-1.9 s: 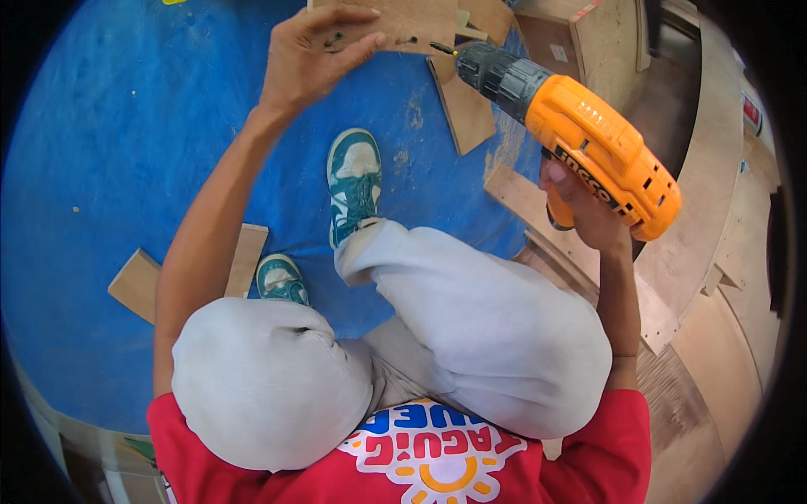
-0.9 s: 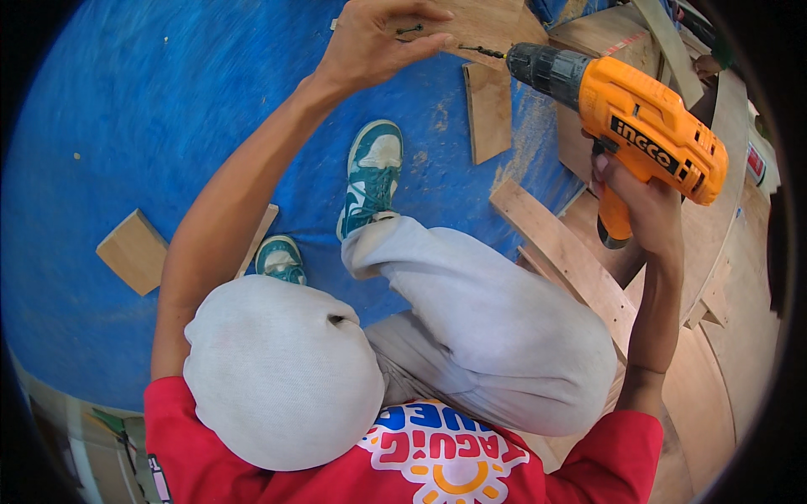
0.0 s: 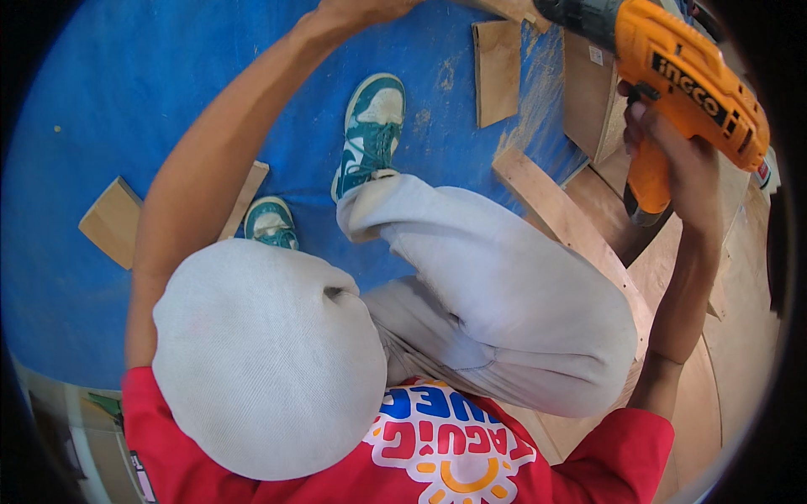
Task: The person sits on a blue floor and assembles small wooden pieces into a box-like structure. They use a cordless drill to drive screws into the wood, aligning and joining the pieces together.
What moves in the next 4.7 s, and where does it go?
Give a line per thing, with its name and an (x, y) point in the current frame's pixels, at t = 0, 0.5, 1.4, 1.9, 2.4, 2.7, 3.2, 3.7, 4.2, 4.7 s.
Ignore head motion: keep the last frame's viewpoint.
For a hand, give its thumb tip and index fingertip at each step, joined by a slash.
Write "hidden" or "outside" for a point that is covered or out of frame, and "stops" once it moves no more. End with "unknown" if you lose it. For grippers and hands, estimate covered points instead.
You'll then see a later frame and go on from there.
orange cordless drill: (675, 82) (678, 78) (500, 87) (524, 87) (524, 87) (524, 87) (524, 87) (524, 87) (524, 87) hidden
long plywood board with screws: (498, 6) outside outside outside outside outside outside hidden hidden (105, 46)
small square plywood piece: hidden hidden hidden hidden hidden hidden (418, 53) (396, 76) stops
plain rectangular plywood board: hidden hidden (605, 137) (605, 137) (605, 137) (605, 137) (605, 137) (613, 143) (636, 157) (519, 99)
right hand: (635, 113)/(623, 92) (641, 100)/(630, 90) (495, 102)/(514, 91) (468, 84)/(515, 50) (466, 24)/outside (464, 19)/outside (459, 80)/(459, 68) (552, 97)/(584, 116) (621, 189)/(630, 184) (560, 58)/(534, 50)

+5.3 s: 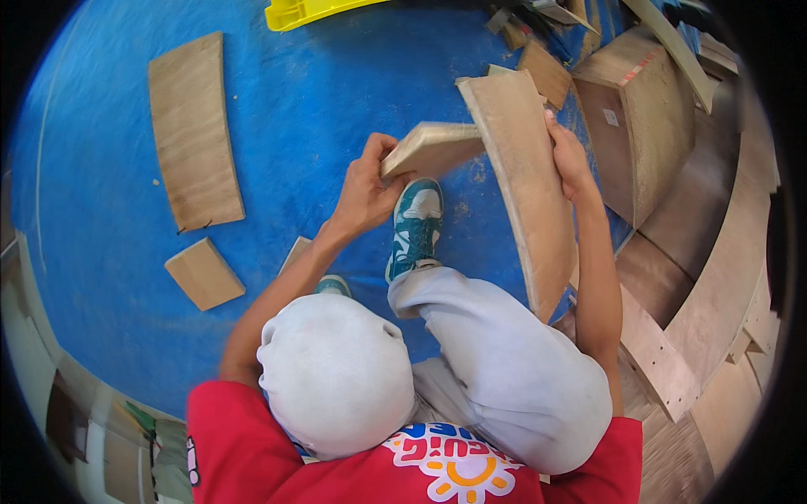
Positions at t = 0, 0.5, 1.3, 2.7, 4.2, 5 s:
small square plywood piece: (435, 149) (358, 87) (373, 95) (371, 91) (357, 108) (359, 103)
plain rectangular plywood board: (527, 189) (399, 162) (403, 167) (405, 164) (413, 162) (389, 172)
left hand: (412, 172)/(400, 146) (353, 129)/(347, 109) (357, 134)/(352, 107) (362, 138)/(358, 104) (322, 147)/(315, 123) (324, 147)/(317, 127)
right hand: (545, 110)/(523, 118) (466, 73)/(465, 85) (470, 93)/(469, 104) (471, 88)/(470, 101) (490, 87)/(480, 96) (456, 95)/(457, 105)

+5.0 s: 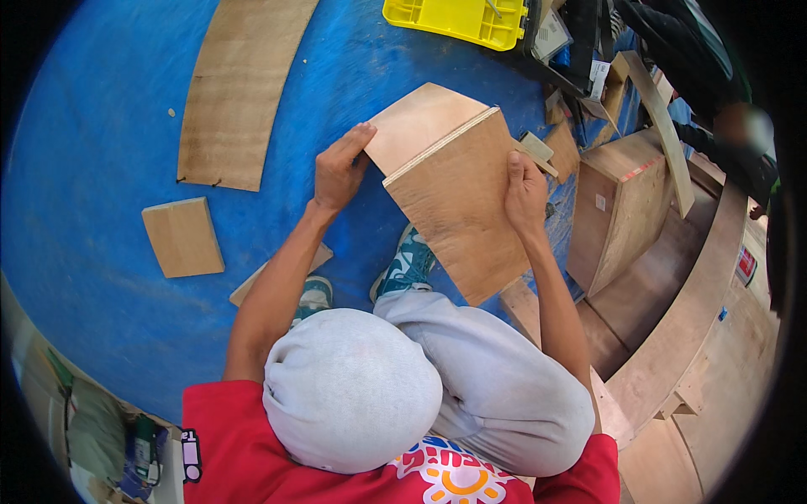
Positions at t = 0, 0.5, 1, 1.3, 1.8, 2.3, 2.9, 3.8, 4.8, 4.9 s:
small square plywood piece: (422, 123) (420, 118) (418, 111) (418, 111) (410, 111) (407, 112) (411, 110) (403, 144) stops
plain rectangular plywood board: (463, 204) (459, 194) (456, 187) (457, 184) (458, 183) (460, 187) (465, 181) (469, 178) stops
left hand: (365, 149)/(372, 128) (367, 146)/(372, 124) (366, 145)/(369, 124) (373, 148)/(372, 118) (384, 163)/(386, 132) (379, 169)/(381, 141) (378, 175)/(386, 153) (474, 62)/(469, 100) (470, 66)/(464, 90) (471, 65)/(466, 90)
right hand: (513, 154)/(502, 159) (511, 141)/(500, 155) (509, 128)/(503, 151) (507, 127)/(499, 145) (506, 123)/(499, 137) (508, 124)/(499, 139) (508, 119)/(503, 137) (506, 119)/(504, 135) (505, 114)/(501, 120) (505, 114)/(500, 120)

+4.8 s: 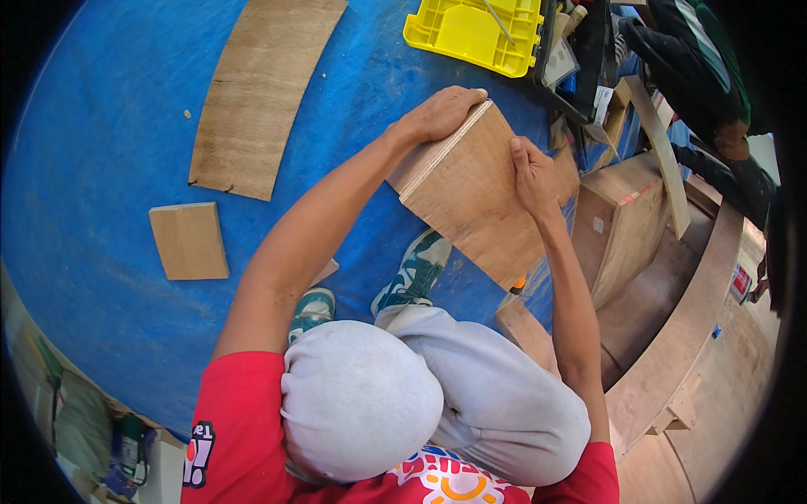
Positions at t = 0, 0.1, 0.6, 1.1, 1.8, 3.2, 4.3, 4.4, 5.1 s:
small square plywood piece: (416, 164) (412, 167) (415, 165) (405, 163) hidden (441, 133) (342, 145) (354, 137) (341, 185)
plain rectangular plywood board: (479, 195) (477, 196) (485, 190) (484, 187) (463, 175) (458, 201) (564, 144) (558, 140) (429, 247)
left hand: (482, 91)/(474, 113) (483, 91)/(476, 114) (490, 93)/(480, 118) (479, 104)/(477, 108) (438, 64)/(424, 66) (414, 224)/(411, 146) (316, 196)/(306, 168) (326, 194)/(320, 168) (358, 198)/(355, 174)
right hand: (513, 140)/(508, 144) (512, 140)/(507, 144) (512, 135)/(508, 140) (506, 127)/(503, 136) (478, 90)/(487, 100) (495, 148)/(480, 162) (661, 143)/(616, 120) (654, 141)/(607, 114) (466, 172)/(458, 183)

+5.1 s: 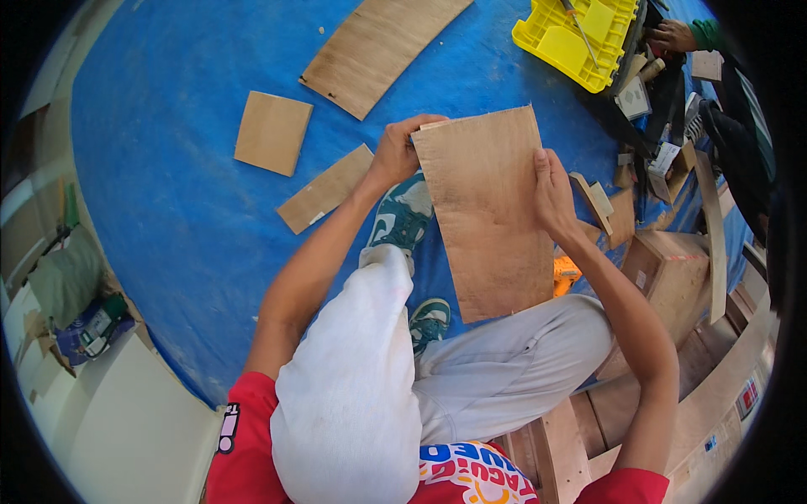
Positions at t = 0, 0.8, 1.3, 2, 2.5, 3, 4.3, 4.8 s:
small square plywood piece: (431, 125) (464, 126) (476, 128) (474, 142) (499, 127) (501, 147) hidden (513, 144)
plain rectangular plywood board: (487, 212) (471, 211) (474, 212) (473, 212) (594, 159) (581, 134) (573, 143) (580, 154)
left hand: (441, 141)/(446, 121) (438, 144)/(445, 123) (438, 153)/(446, 129) (432, 168)/(454, 147) (480, 151)/(489, 114) (500, 168)/(499, 110) (558, 86)/(537, 85) (559, 81)/(537, 90)
right hand: (538, 149)/(528, 165) (531, 166)/(516, 180) (534, 172)/(517, 178) (527, 187)/(511, 190) (542, 117)/(578, 116) (534, 80)/(556, 66) (518, 161)/(531, 143) (518, 172)/(527, 157)

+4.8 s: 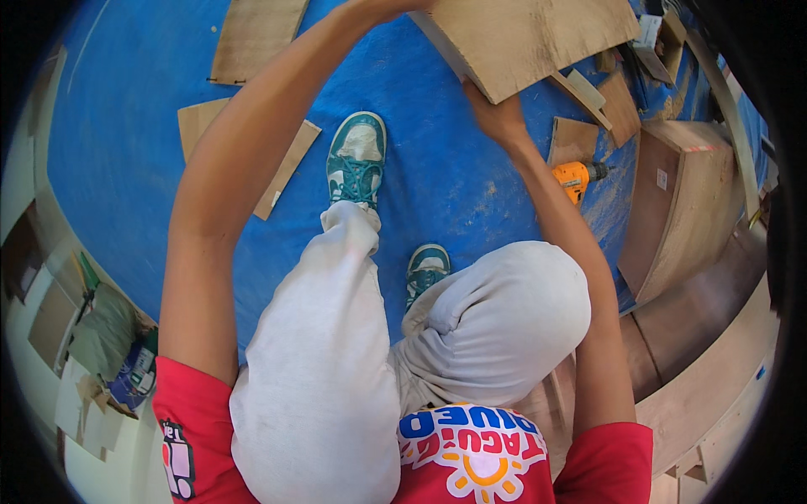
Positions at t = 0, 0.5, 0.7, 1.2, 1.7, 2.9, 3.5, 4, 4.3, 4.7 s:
plain rectangular plywood board: (530, 35) (527, 16) (528, 20) (533, 26) (534, 28) (536, 33) (536, 37) stops
right hand: (461, 79)/(468, 60) (478, 94)/(482, 87) (484, 90)/(483, 92) (483, 90)/(485, 90) (486, 95)/(493, 93) (478, 100)/(513, 79) (488, 106)/(515, 76) stops

